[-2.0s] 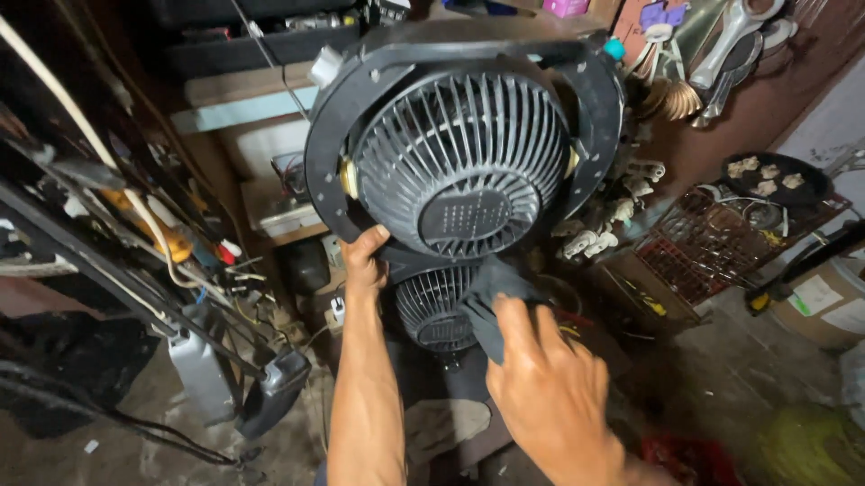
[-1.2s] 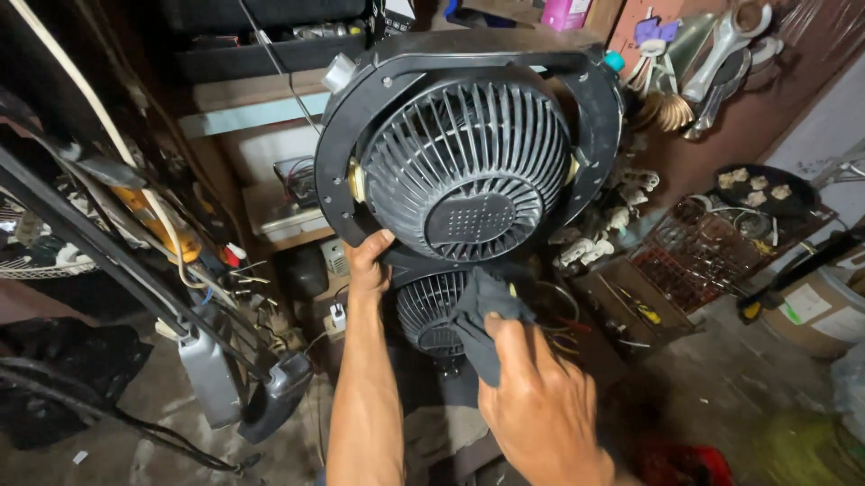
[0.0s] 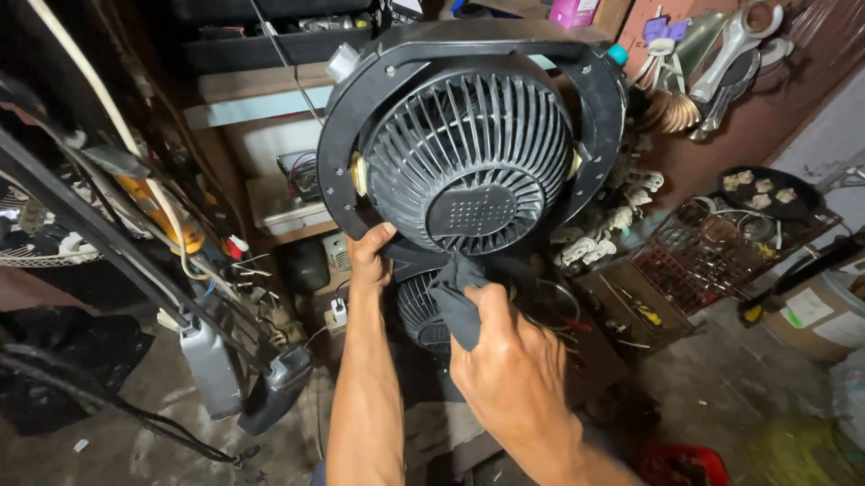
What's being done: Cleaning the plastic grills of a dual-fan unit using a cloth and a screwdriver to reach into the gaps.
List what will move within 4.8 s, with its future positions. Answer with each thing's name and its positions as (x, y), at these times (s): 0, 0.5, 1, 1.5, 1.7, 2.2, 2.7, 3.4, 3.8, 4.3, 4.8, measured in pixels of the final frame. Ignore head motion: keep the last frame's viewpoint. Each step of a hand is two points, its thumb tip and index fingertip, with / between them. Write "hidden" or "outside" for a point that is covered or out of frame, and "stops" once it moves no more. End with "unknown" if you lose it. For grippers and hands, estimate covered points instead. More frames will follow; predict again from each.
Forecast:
dark gray cloth: (457, 296) (453, 272) (549, 283) (528, 265) (530, 257) (551, 268) (551, 261) (577, 282) (539, 258) (562, 286) (538, 250)
green-handled screwdriver: hidden hidden hidden hidden hidden hidden hidden (596, 300) (544, 284) (579, 313) (551, 266)
left hand: (386, 233)/(379, 205) (384, 235)/(388, 221) (383, 236)/(374, 207) (382, 237)/(374, 210) (379, 235)/(371, 209) (382, 236)/(371, 206) stops
right hand: (463, 329)/(474, 294) (456, 304)/(471, 268) (564, 327)/(565, 285) (549, 307)/(540, 269) (561, 308)/(551, 263) (568, 317)/(565, 271) (557, 298)/(573, 259) (597, 335)/(596, 285) (574, 313)/(543, 258) (600, 344)/(571, 295) (578, 298)/(548, 246)

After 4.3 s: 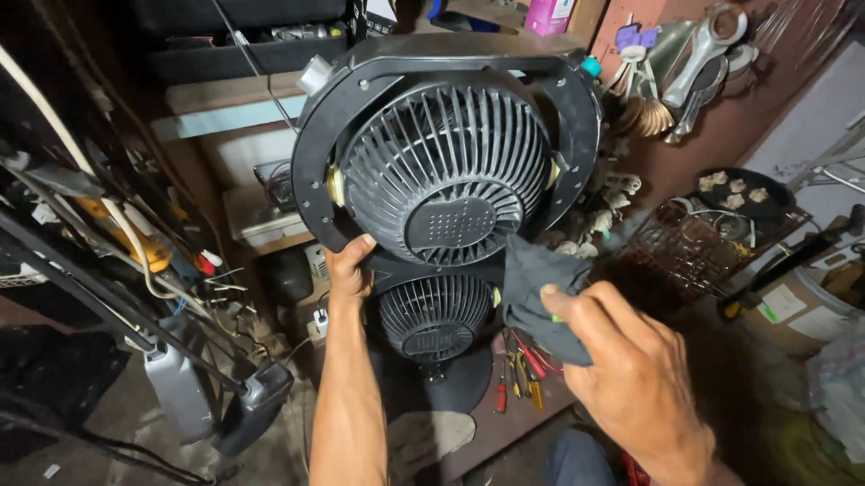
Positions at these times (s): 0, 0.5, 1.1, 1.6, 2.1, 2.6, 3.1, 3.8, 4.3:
dark gray cloth: (541, 290) (517, 255) (516, 249) (554, 297) (514, 260) (501, 230) (549, 284) (582, 322) (547, 299)
green-handled screwdriver: (557, 317) (530, 272) (552, 291) (571, 307) (519, 282) hidden hidden hidden hidden
left hand: (368, 243)/(354, 207) (370, 241)/(359, 209) (370, 239)/(349, 200) (372, 236)/(356, 201) (371, 238)/(358, 207) (369, 241)/(355, 209) (369, 243)/(358, 210) (320, 263)/(329, 241) (331, 265)/(342, 237)
right hand: (577, 348)/(548, 300) (556, 303)/(526, 252) (522, 287)/(543, 245) (572, 338)/(581, 303) (542, 313)/(522, 260) (522, 279)/(524, 232) (575, 347)/(569, 285) (583, 328)/(585, 324) (549, 306)/(550, 304)

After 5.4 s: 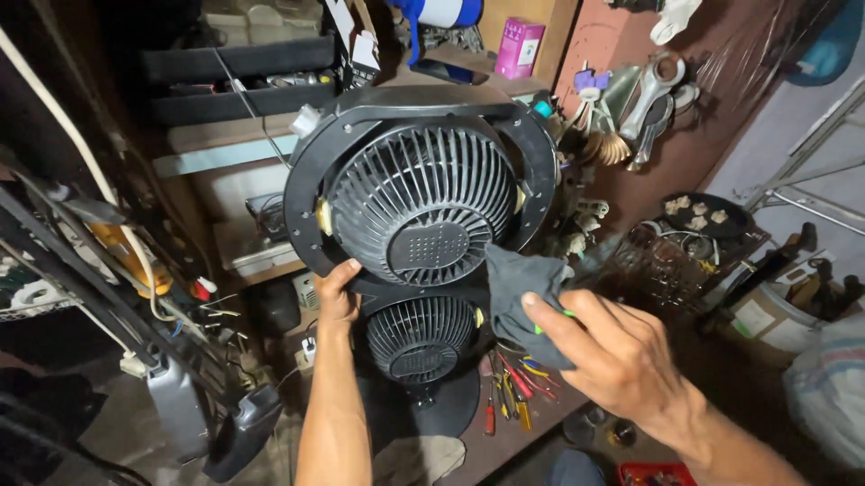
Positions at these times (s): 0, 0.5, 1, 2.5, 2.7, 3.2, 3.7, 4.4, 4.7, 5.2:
dark gray cloth: (522, 297) (506, 280) (498, 275) (486, 264) (497, 271) (494, 272) (488, 313) (468, 262) (471, 263) (484, 278)
green-handled screwdriver: (541, 325) (514, 305) (499, 294) (488, 288) (501, 295) (497, 295) (492, 340) (479, 297) (474, 279) (490, 305)
right hand: (561, 352)/(533, 300) (543, 316)/(512, 278) (524, 301)/(501, 267) (519, 289)/(489, 254) (535, 311)/(501, 262) (527, 305)/(497, 264) (527, 373)/(490, 308) (491, 297)/(474, 247) (506, 291)/(474, 249) (524, 336)/(478, 277)

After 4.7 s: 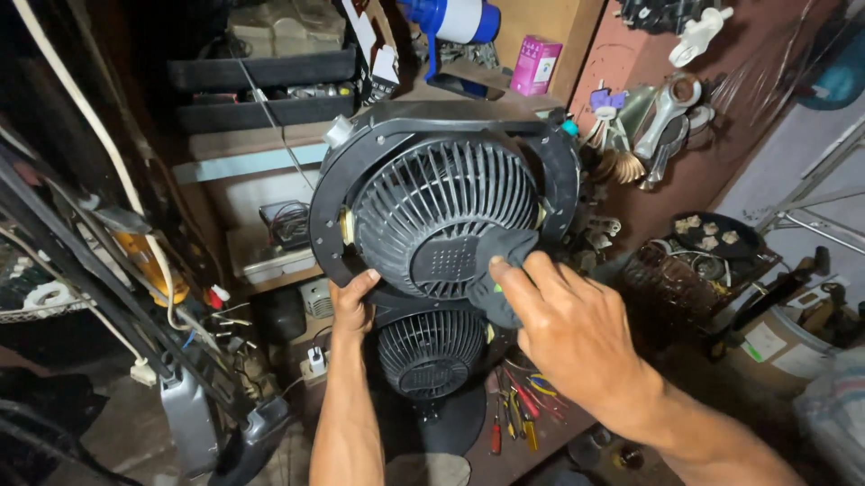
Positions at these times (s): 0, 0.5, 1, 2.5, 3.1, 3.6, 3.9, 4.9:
dark gray cloth: (496, 271) (509, 287) (500, 271) (477, 261) (505, 304) (467, 252) (514, 302) (495, 275)
green-handled screwdriver: (499, 288) (515, 314) (525, 287) hidden (513, 337) (481, 257) (524, 326) (496, 316)
right hand: (530, 300)/(500, 258) (547, 346)/(505, 285) (529, 303)/(501, 262) (499, 284)/(476, 251) (545, 340)/(503, 304) (486, 267)/(470, 250) (589, 350)/(512, 289) (487, 300)/(503, 274)

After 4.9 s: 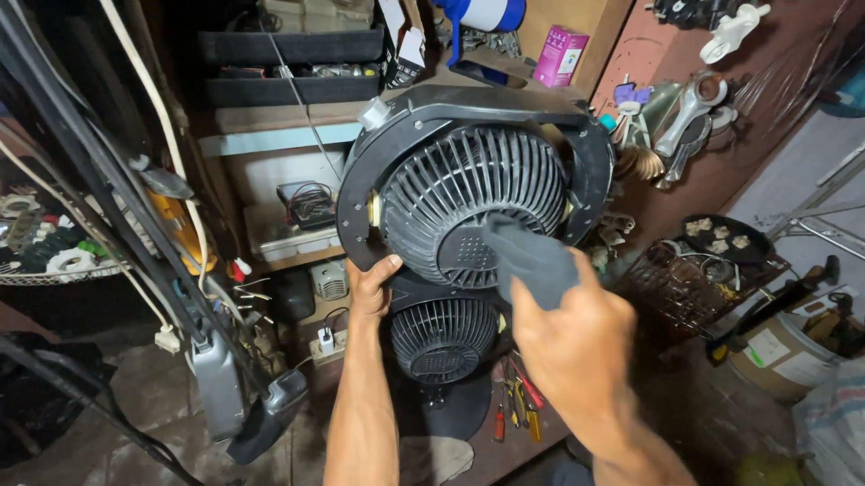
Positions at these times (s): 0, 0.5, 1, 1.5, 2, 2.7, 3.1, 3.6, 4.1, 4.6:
dark gray cloth: (530, 259) (503, 294) (479, 243) (498, 256) (512, 291) (502, 288) (460, 280) (457, 269) (477, 298) (473, 299)
green-handled screwdriver: (530, 300) (516, 296) (519, 295) (522, 293) (525, 291) (517, 288) (472, 281) (471, 264) (496, 302) (489, 309)
right hand: (521, 284)/(539, 258) (507, 316)/(520, 276) (473, 250)/(486, 226) (491, 282)/(503, 236) (515, 318)/(522, 272) (511, 321)/(514, 270) (495, 316)/(478, 253) (491, 307)/(477, 241) (497, 327)/(502, 271) (491, 320)/(486, 274)

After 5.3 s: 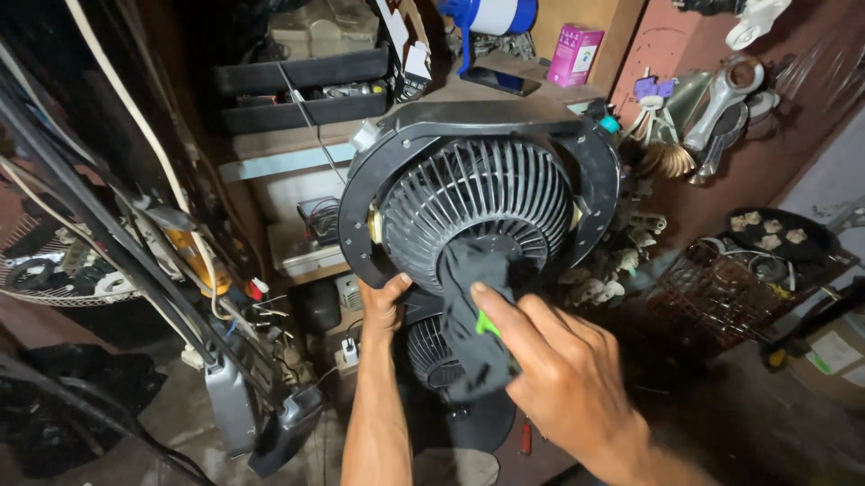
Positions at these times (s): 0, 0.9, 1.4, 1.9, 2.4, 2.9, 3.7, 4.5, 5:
dark gray cloth: (473, 316) (562, 332) (573, 359) (531, 338) (522, 325) (580, 385) (602, 286) (593, 337) (608, 255)
green-handled screwdriver: (487, 324) (578, 310) (590, 344) (544, 322) (533, 307) (594, 365) hidden hidden hidden
left hand: (404, 280)/(390, 248) (406, 279)/(391, 247) (404, 277)/(391, 243) (405, 279)/(391, 244) (406, 277)/(392, 242) (402, 277)/(391, 247) (382, 292)/(374, 263) stops
right hand: (519, 341)/(479, 288) (564, 362)/(568, 309) (573, 382)/(580, 337) (538, 357)/(549, 308) (539, 359)/(535, 296) (595, 404)/(574, 353) (603, 286)/(609, 294) (594, 356)/(590, 344) (603, 250)/(619, 267)

